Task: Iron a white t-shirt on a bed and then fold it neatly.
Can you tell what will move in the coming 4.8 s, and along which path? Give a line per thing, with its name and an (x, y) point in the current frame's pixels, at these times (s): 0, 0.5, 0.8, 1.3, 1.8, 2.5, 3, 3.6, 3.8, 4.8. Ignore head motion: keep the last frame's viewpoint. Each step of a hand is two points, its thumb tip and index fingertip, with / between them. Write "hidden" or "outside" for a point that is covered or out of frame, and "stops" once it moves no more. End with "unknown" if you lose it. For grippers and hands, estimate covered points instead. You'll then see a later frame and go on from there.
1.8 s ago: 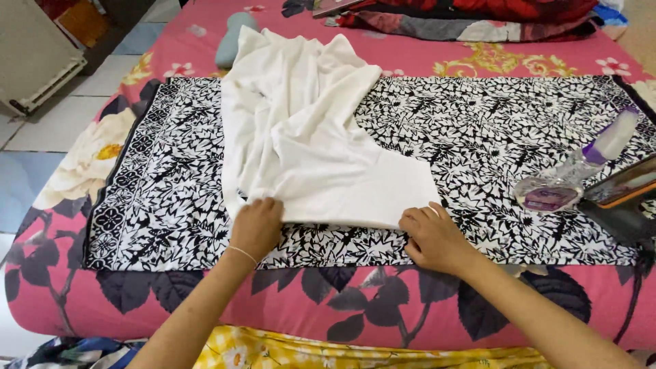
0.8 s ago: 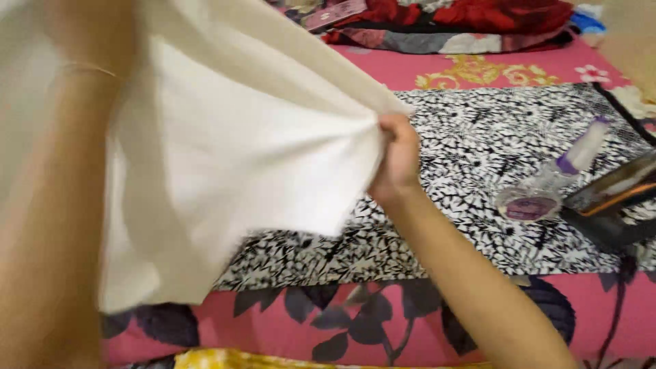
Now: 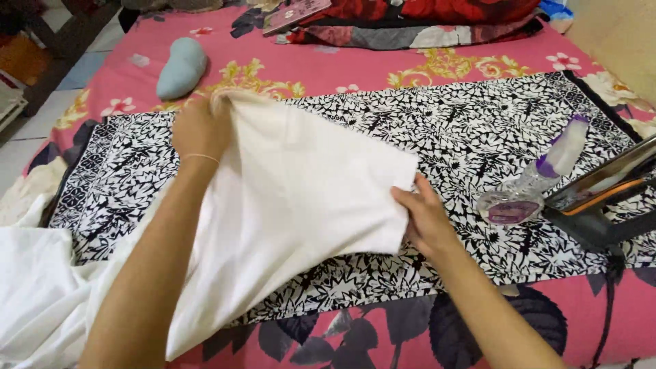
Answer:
white t-shirt: (246, 225) (131, 205) (172, 257) (135, 291) (115, 341) (263, 264) (282, 253) (246, 240) (250, 239) (270, 241)
left hand: (222, 95)/(212, 107) outside/(19, 89) (145, 193)/(123, 199) (125, 281)/(122, 283) outside (237, 166)/(229, 170) (301, 165)/(297, 163) (339, 177)/(336, 158) (357, 190)/(344, 162) (293, 158)/(287, 155)
right hand: (394, 190)/(398, 171) (291, 221)/(284, 211) (298, 207)/(293, 202) (189, 296)/(194, 268) (363, 211)/(348, 199) (389, 189)/(391, 191) (388, 155)/(392, 160) (377, 201)/(398, 181) (379, 215)/(396, 192) (384, 156)/(394, 155)

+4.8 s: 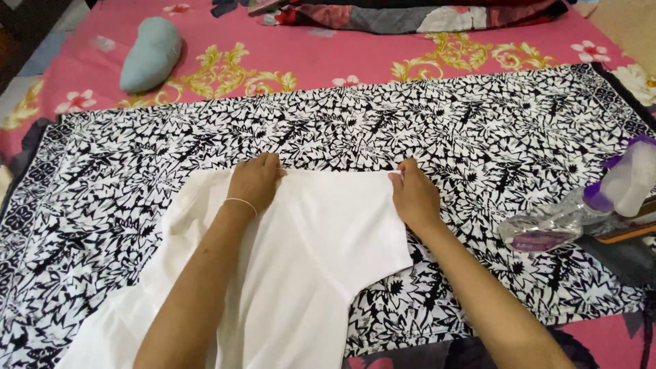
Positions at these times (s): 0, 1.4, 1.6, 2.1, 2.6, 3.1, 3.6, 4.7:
white t-shirt: (256, 277) (246, 290) (250, 285) (253, 285) (261, 280) (265, 276) (250, 292) outside
left hand: (283, 174)/(275, 170) (292, 177)/(283, 171) (293, 176)/(287, 173) (300, 180)/(290, 176) (310, 164)/(302, 170) (326, 173)/(322, 174) (310, 165)/(308, 163) outside
right hand: (391, 174)/(403, 172) (392, 233)/(405, 235) (396, 231)/(418, 228) (403, 172)/(413, 176) (381, 175)/(387, 163) (394, 174)/(403, 178) (406, 167)/(405, 164) outside/(557, 360)

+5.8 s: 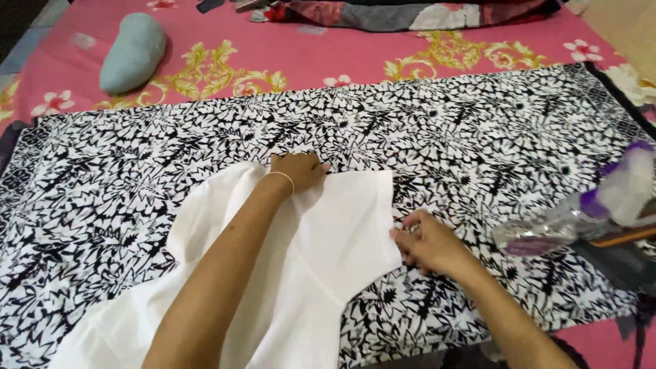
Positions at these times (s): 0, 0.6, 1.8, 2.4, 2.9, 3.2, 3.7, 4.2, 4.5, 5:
white t-shirt: (261, 277) (272, 286) (237, 284) (237, 284) (226, 289) stops
black and orange iron: (620, 251) (620, 251) (620, 251) (620, 251) (620, 251) (632, 222) outside (512, 247) (401, 266) (350, 220)
left hand: (325, 170)/(314, 174) (339, 184)/(333, 184) (357, 210)/(340, 181) (389, 237)/(369, 198) (563, 318)/(568, 288) outside outside (445, 271)/(452, 263) (284, 238)/(281, 226) (280, 243)/(264, 215)
right hand: (393, 232)/(405, 228) (394, 276)/(407, 257) (376, 241)/(409, 209) (407, 264)/(430, 233) outside outside outside (517, 276)/(565, 275) (366, 252)/(402, 225) (308, 199)/(345, 183)

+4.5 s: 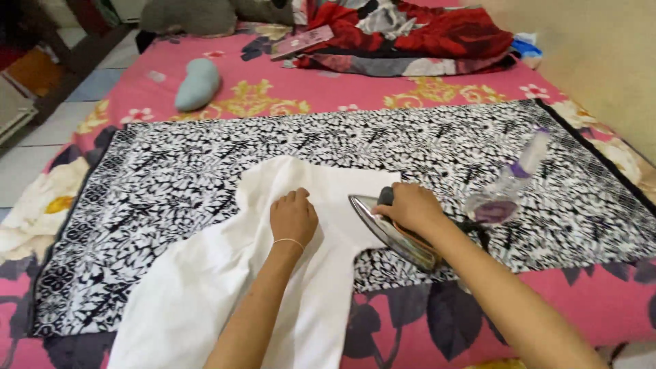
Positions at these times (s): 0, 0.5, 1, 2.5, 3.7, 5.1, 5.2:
black and orange iron: (398, 231) (358, 200) (373, 231) (352, 214) (416, 222) (357, 188) (357, 189)
left hand: (310, 204)/(308, 196) (305, 212)/(294, 191) (305, 214)/(294, 193) (305, 213)/(295, 194) (362, 193)/(349, 172) (308, 167)/(306, 154) (306, 166)/(306, 156)
right hand: (372, 210)/(398, 195) (329, 178)/(357, 170) (344, 209)/(371, 203) (325, 187)/(348, 186) (394, 188)/(415, 192) (337, 162)/(355, 160) (338, 164)/(356, 161)

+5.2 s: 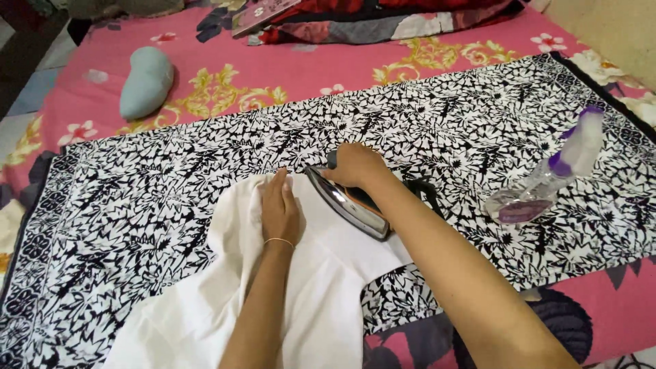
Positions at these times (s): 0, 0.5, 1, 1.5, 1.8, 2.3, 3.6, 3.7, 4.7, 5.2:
white t-shirt: (241, 282) (241, 282) (241, 282) (241, 282) (241, 282) (241, 282) (241, 282) (241, 282) (274, 299) (267, 309)
black and orange iron: (352, 203) (406, 283) (414, 208) (420, 237) (432, 277) (581, 295) outside outside (646, 229) (646, 229)
clear and purple spray bottle: (543, 179) (543, 179) (543, 179) (543, 179) (543, 179) (543, 179) (625, 149) (646, 153) (589, 197) (589, 197)
left hand: (285, 187)/(284, 172) (300, 199)/(295, 190) (344, 217)/(324, 193) (340, 222)/(323, 198) (336, 229)/(320, 206) (377, 218)/(360, 199) (525, 188)/(507, 172) (529, 191)/(507, 166) (260, 243)/(217, 234) (243, 183)/(247, 189)
right hand: (324, 178)/(346, 169) (367, 252)/(388, 234) (385, 173)/(409, 167) (386, 197)/(411, 204) (395, 238)/(419, 228) (533, 257)/(545, 236) outside outside (348, 203)/(362, 181) (258, 344)/(296, 328)

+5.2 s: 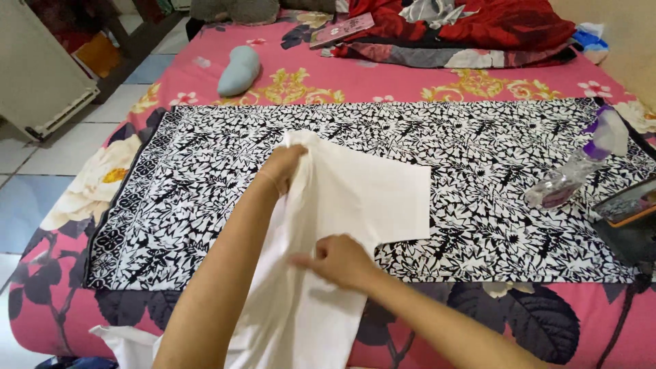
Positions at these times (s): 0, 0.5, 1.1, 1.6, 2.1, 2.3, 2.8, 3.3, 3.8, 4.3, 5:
white t-shirt: (302, 246) (304, 213) (336, 242) (348, 252) (241, 26) (242, 100) (282, 150) (285, 151) (286, 145) (301, 160) (252, 138)
left hand: (305, 148)/(306, 155) (172, 37)/(181, 51) (257, 207)/(245, 218) (241, 187)/(235, 181) (144, 48)/(144, 45) (214, 177)/(233, 173) (301, 205)/(311, 211) (279, 227)/(249, 225) (390, 170)/(408, 166) (329, 134)/(319, 125) (195, 64)/(190, 52)
right hand: (293, 260)/(322, 265) (355, 178)/(359, 172) (365, 243)/(377, 191) (405, 209)/(394, 195) (439, 28)/outside (417, 146)/(386, 139) (430, 196)/(424, 187) (419, 204)/(419, 207) (422, 180)/(424, 181) (447, 159)/(446, 164) (382, 200)/(398, 202)

